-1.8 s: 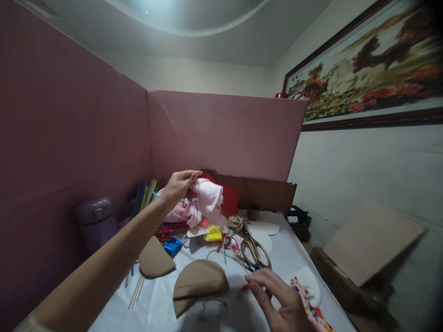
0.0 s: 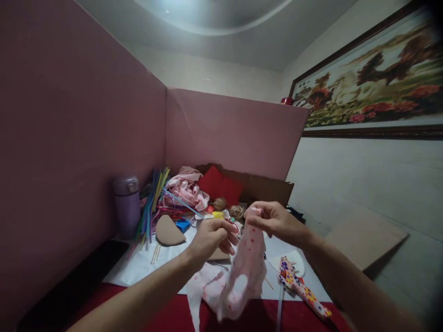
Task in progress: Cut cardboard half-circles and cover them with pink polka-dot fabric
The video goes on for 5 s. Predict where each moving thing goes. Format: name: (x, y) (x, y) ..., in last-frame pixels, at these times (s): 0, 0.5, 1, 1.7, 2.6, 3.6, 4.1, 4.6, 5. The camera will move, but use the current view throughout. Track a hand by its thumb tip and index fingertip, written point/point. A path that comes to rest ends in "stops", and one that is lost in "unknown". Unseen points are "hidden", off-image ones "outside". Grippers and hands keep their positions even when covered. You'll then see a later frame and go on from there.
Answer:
pink polka-dot fabric piece: (239, 272) (233, 284) (236, 278) (223, 243) (190, 233) (208, 227) (207, 223) (216, 269) (217, 267)
creased cardboard half-circle: (219, 254) (219, 254) (219, 254) (219, 254) (207, 254) (220, 188) (238, 242) (229, 256) (220, 281)
light blue pipe cleaner: (184, 204) (168, 196) (155, 191) hidden hidden hidden hidden hidden hidden
right hand: (244, 219)/(250, 227) (244, 235)/(253, 246) (242, 228)/(252, 237) (233, 251)/(233, 242) (212, 257)/(219, 242) (228, 191)/(224, 193) (250, 241)/(248, 241) (238, 255)/(238, 260) (233, 278)/(233, 275)

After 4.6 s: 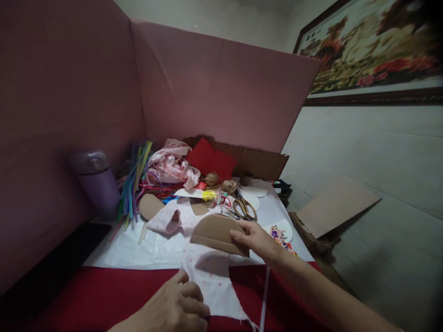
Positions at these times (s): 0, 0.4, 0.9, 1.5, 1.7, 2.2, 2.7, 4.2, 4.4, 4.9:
pink polka-dot fabric piece: (202, 254) (202, 253) (202, 253) (202, 253) (202, 253) (202, 253) (202, 253) (201, 263) stops
creased cardboard half-circle: (219, 234) (210, 256) (204, 265) (203, 258) (203, 255) (211, 241) (205, 231) (207, 234) (209, 233) (209, 237)
left hand: outside (186, 303)/(190, 290) (167, 312)/(175, 327) (186, 295)/(193, 275) (193, 282)/(197, 262) (191, 280)/(191, 249) (195, 291)/(193, 303) (198, 308)/(197, 318) (198, 308)/(198, 316) unknown
right hand: (228, 233)/(228, 236) (223, 252)/(223, 248) (214, 236)/(207, 235) (224, 228)/(221, 229) (219, 239)/(218, 233) (226, 232)/(233, 235) (220, 235)/(223, 237) (222, 236)/(224, 242) (224, 234)/(226, 239) (224, 236)/(230, 243)

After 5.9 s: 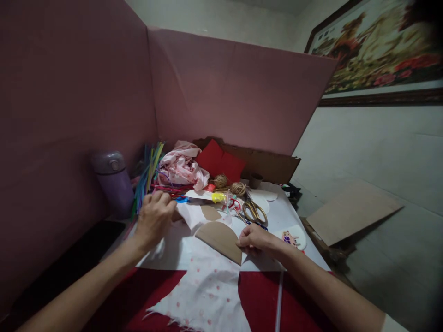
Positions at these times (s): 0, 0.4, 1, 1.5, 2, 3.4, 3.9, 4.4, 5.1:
creased cardboard half-circle: (220, 241) (220, 241) (220, 240) (219, 240) (219, 238) (234, 234) (209, 277) (211, 276) (214, 272)
left hand: (172, 209)/(176, 209) (177, 238)/(186, 236) (188, 241)/(197, 239) (196, 257)/(203, 252) (197, 257)/(203, 251) (203, 331)/outside unknown
right hand: (234, 242)/(243, 248) (234, 241)/(242, 248) (233, 240)/(238, 247) (234, 240)/(239, 247) (234, 227)/(240, 241) (250, 230)/(254, 231) (217, 245)/(215, 245) (218, 244)/(215, 246) (222, 217)/(221, 220)

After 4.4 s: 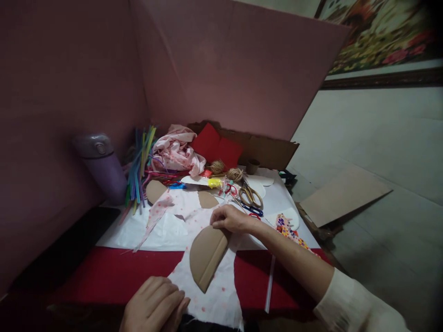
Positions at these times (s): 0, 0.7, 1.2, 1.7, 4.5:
pink polka-dot fabric piece: (204, 251) (204, 251) (209, 232) (210, 236) (211, 227)
left hand: (182, 297)/(190, 300) (195, 291)/(202, 280) (211, 274)/(208, 244) (212, 269)/(209, 245) (184, 259)/(207, 269)
right hand: (214, 227)/(211, 228) (217, 202)/(216, 204) (230, 221)/(234, 223) (229, 220)/(235, 224) (215, 286)/(208, 266)

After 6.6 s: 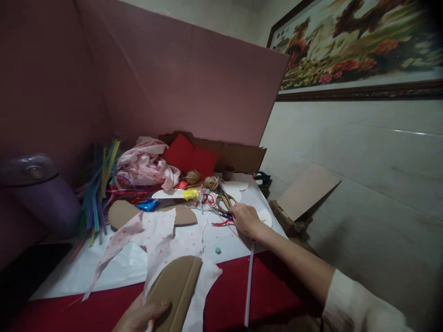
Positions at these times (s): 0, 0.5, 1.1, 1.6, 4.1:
pink polka-dot fabric piece: (170, 251) (169, 249) (165, 256) (155, 259) (142, 280)
creased cardboard half-circle: (174, 290) (175, 290) (164, 302) (147, 312) outside
small dark thread snips: (224, 215) (224, 210) (216, 236) (202, 254) (189, 295)
left hand: (175, 302)/(172, 279) (173, 299)/(170, 277) (166, 301)/(169, 284) (150, 311)/(158, 290) outside/(122, 303)
right hand: (230, 217)/(231, 214) (226, 214)/(227, 210) (219, 250)/(224, 248) (209, 257)/(213, 275) (194, 295)/(188, 321)

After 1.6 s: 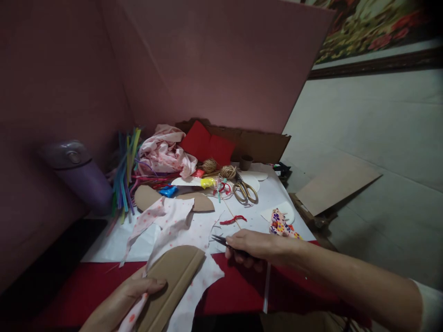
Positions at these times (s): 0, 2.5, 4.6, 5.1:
pink polka-dot fabric piece: (176, 240) (165, 257) hidden hidden
creased cardboard half-circle: (171, 284) (156, 304) hidden hidden
small dark thread snips: (224, 242) (214, 281) (212, 273) (211, 273)
left hand: (174, 285)/(179, 266) (132, 327)/(149, 273) unknown
right hand: (227, 243)/(231, 261) (215, 278)/(209, 300) (215, 275)/(216, 286) (213, 274)/(218, 293)

